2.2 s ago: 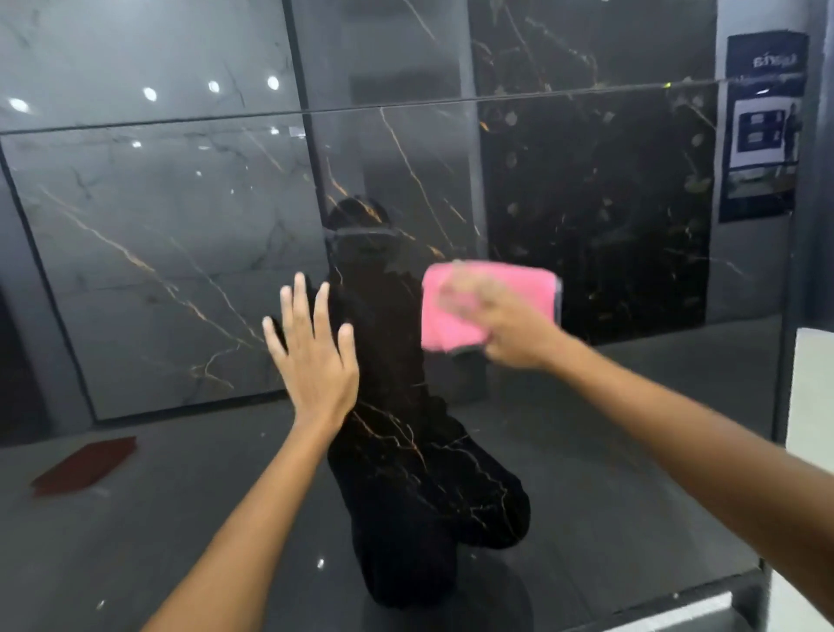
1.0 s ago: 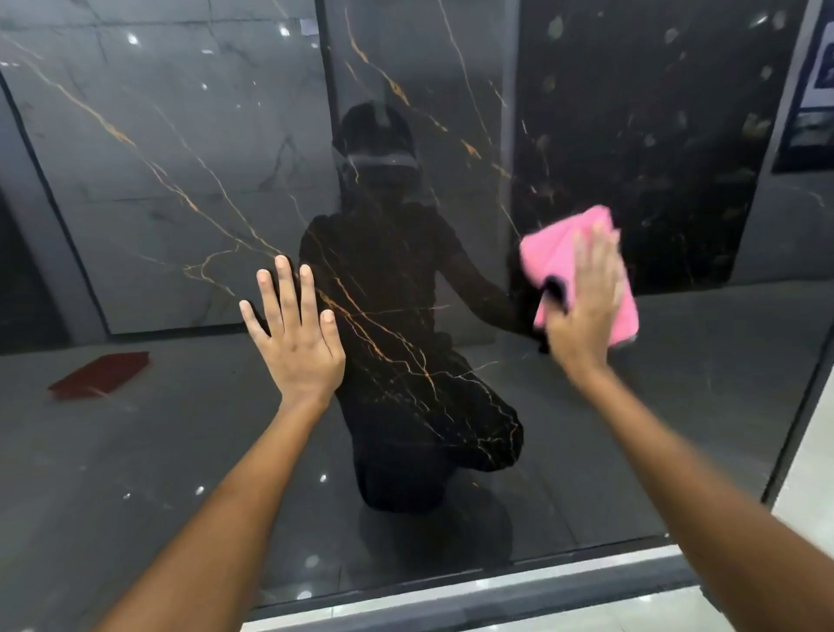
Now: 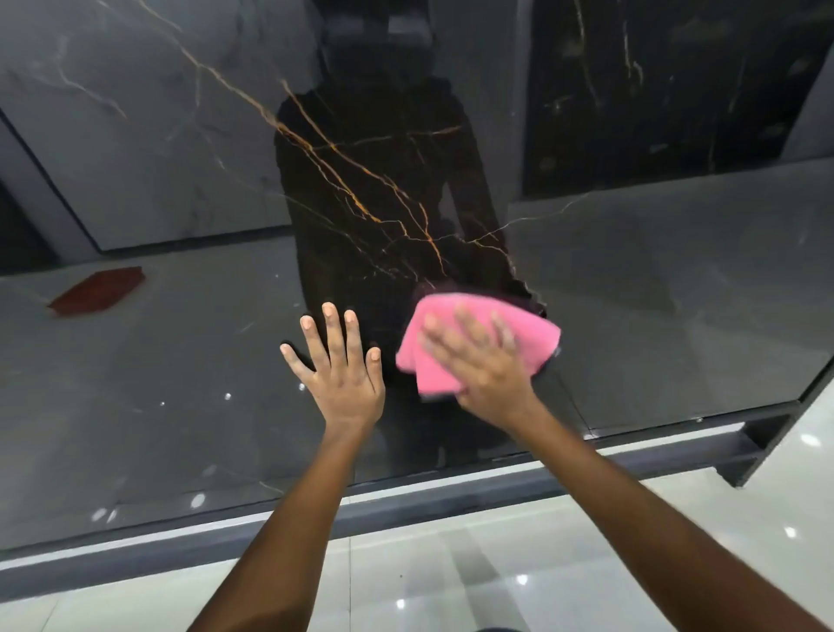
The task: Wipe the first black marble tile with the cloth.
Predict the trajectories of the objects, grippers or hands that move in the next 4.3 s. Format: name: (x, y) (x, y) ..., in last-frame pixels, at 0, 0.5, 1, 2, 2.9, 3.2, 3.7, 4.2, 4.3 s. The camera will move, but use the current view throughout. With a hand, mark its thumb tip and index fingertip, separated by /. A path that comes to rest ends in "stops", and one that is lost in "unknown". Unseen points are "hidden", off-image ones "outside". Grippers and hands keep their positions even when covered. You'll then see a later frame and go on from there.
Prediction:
pink cleaning cloth: (477, 341) (563, 375) (615, 431) (817, 109) outside outside outside outside outside
left hand: (365, 343)/(336, 304) (430, 391)/(411, 350) (456, 398)/(433, 360) (499, 56)/outside outside outside outside outside outside
right hand: (461, 359)/(424, 323) (524, 394)/(571, 353) (616, 412)/(649, 424) (787, 104)/outside outside outside outside outside outside

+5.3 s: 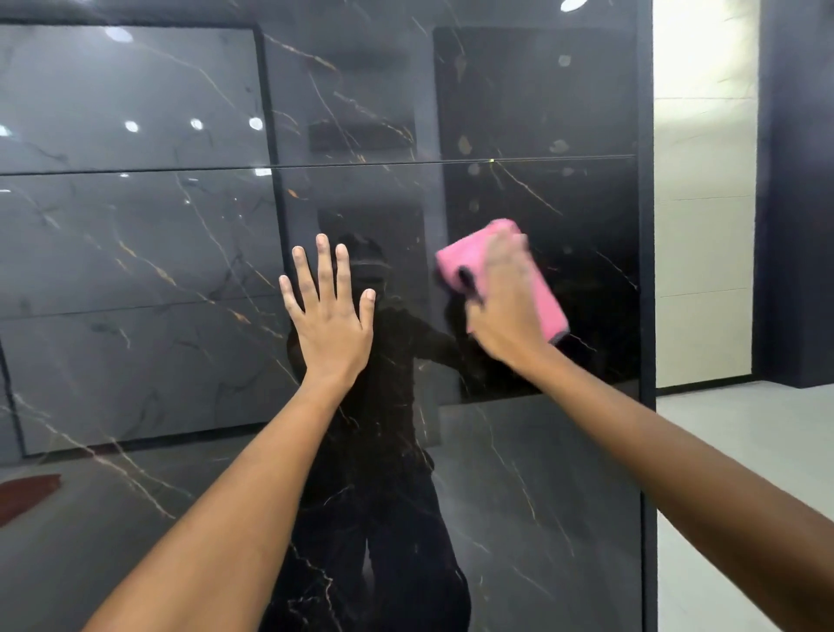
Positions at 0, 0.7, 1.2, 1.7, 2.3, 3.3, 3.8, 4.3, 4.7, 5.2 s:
pink cleaning cloth: (500, 284) (582, 195) (598, 209) (595, 274) (532, 255) (410, 330) (424, 435) (469, 518) (486, 574) (564, 513)
left hand: (364, 288)/(332, 247) (408, 283)/(383, 240) (407, 284)/(381, 241) (397, 298)/(370, 259) (346, 407)/(325, 368) (228, 484)/(207, 447) (237, 490)/(214, 454) (338, 578)/(324, 534) (403, 539)/(387, 495) (414, 528)/(400, 487)
right hand: (466, 310)/(473, 247) (578, 193)/(606, 148) (593, 220)/(621, 171) (576, 281)/(602, 215) (505, 278)/(523, 211) (381, 348)/(386, 294) (420, 447)/(393, 406) (463, 527)/(421, 509) (501, 586)/(437, 576) (526, 498)/(575, 462)

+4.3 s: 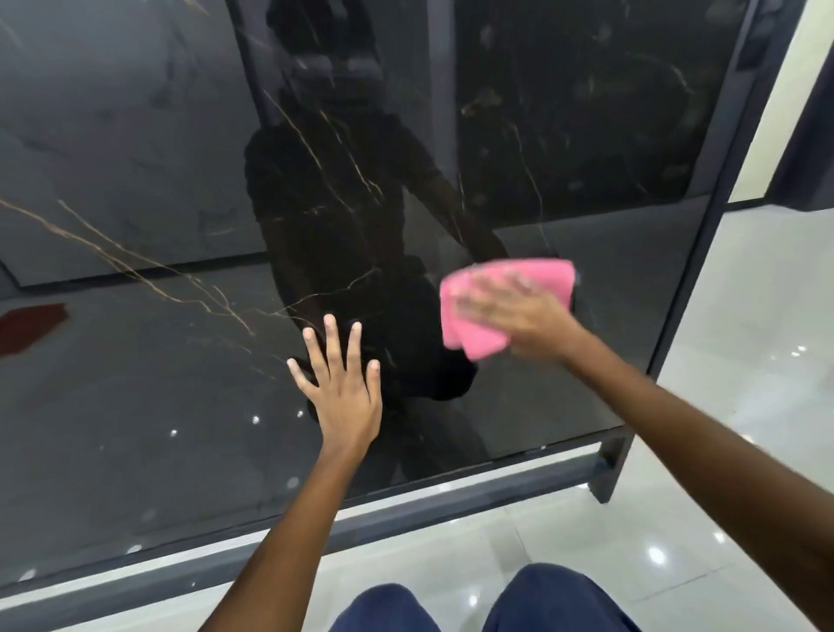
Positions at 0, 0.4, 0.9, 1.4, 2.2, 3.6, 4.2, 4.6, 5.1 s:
pink cleaning cloth: (504, 302) (514, 354) (604, 297) (624, 356) (586, 336) (612, 400) (530, 415) (463, 353) (570, 397)
left hand: (368, 359)/(348, 322) (434, 323)/(416, 281) (444, 314)/(431, 272) (440, 315)/(428, 271) (411, 394)/(393, 356) (389, 392)/(366, 369) (397, 398)/(377, 369) (356, 407)/(336, 379) (383, 431)/(360, 406)
right hand: (494, 314)/(455, 293) (525, 364)/(467, 355) (562, 286)/(628, 245) (623, 329)/(670, 331) (567, 355)/(606, 304) (592, 396)/(641, 384) (506, 421)/(551, 400) (454, 374)/(434, 340) (564, 409)/(586, 375)

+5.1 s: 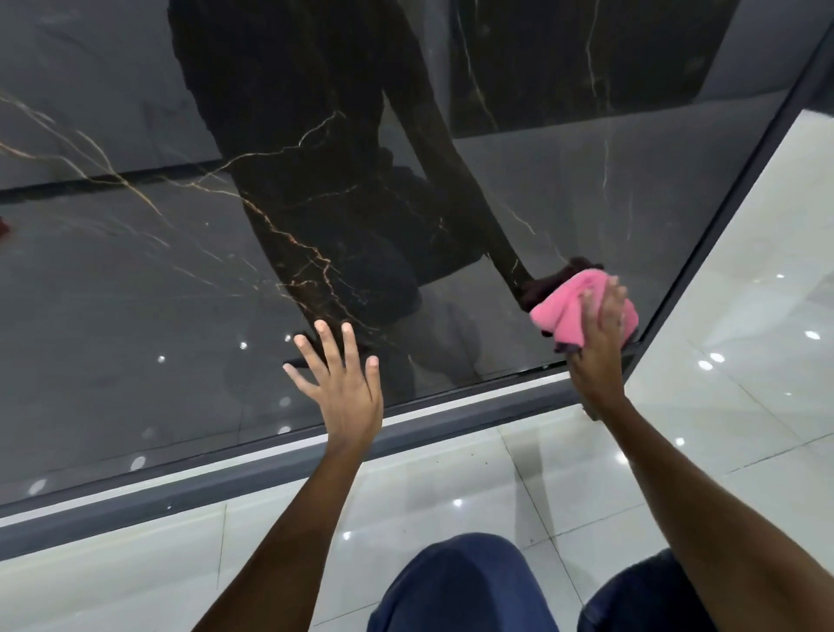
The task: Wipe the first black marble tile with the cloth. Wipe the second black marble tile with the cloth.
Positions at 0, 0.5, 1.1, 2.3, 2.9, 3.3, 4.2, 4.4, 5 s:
pink cleaning cloth: (584, 310) (551, 359) (642, 99) hidden hidden hidden hidden hidden hidden
left hand: (362, 351)/(334, 322) (389, 350)/(347, 335) (379, 104)/(391, 162) unknown
right hand: (575, 325)/(607, 283) (527, 353)/(535, 367) (625, 117)/(652, 131) unknown

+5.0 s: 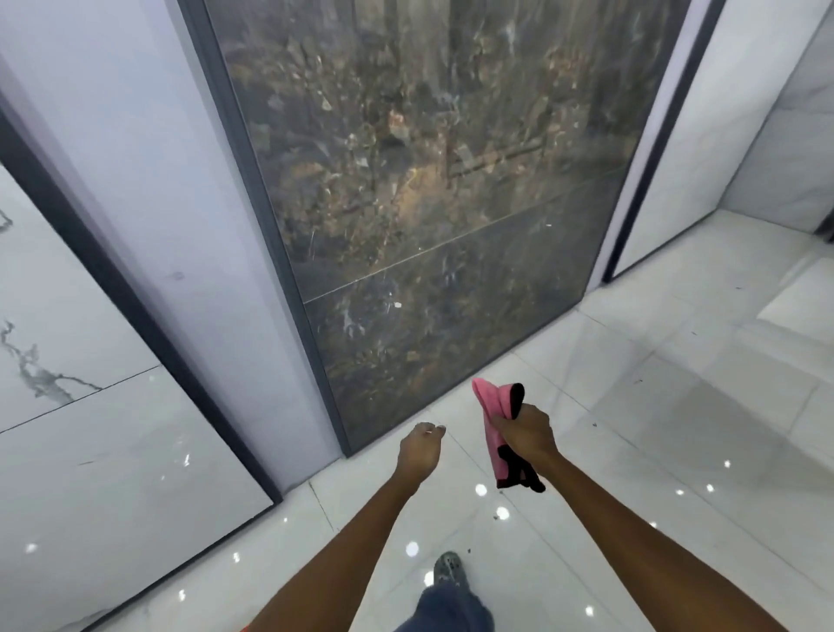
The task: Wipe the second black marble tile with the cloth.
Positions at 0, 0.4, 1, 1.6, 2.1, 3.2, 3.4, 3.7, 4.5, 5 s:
pink cleaning cloth: (504, 429) (468, 257) outside (320, 2) outside (316, 1) (322, 136) (281, 139) (365, 36) (323, 115)
left hand: (440, 417)/(446, 426) (398, 246)/(393, 249) outside outside outside outside outside outside (265, 59)/(258, 19) (264, 56)/(256, 19)
right hand: (489, 403)/(499, 417) (460, 246)/(464, 244) outside (321, 2)/outside outside (307, 60)/(281, 6) (321, 130)/(286, 111) (288, 157)/(246, 133) (345, 54)/(350, 4) (316, 150)/(291, 111)

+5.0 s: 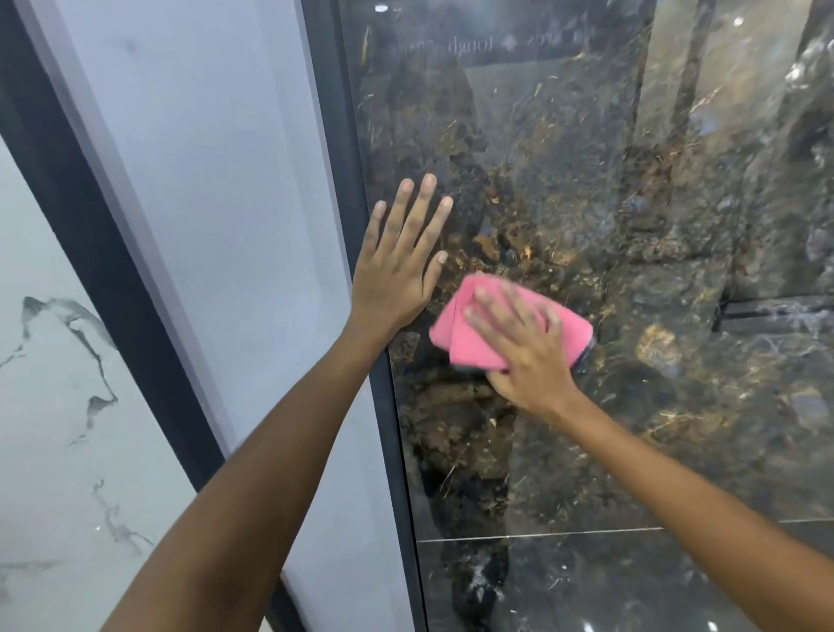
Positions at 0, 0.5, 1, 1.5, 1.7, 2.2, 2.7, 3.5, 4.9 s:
pink cleaning cloth: (511, 323) (585, 355) (475, 450) (482, 553) (527, 488) (602, 310) (684, 118) outside outside
left hand: (436, 243)/(438, 195) (424, 341)/(429, 300) (421, 350)/(424, 311) (418, 363)/(420, 325) (420, 362)/(422, 322) (436, 333)/(431, 295) (463, 165)/(436, 102) (523, 74)/(490, 25) (557, 77)/(514, 23)
right hand: (486, 368)/(459, 316) (552, 381)/(563, 331) (478, 476)/(434, 458) (514, 577)/(464, 580) (527, 494)/(482, 474) (564, 345)/(560, 286) (639, 153)/(690, 41) (646, 48)/outside outside

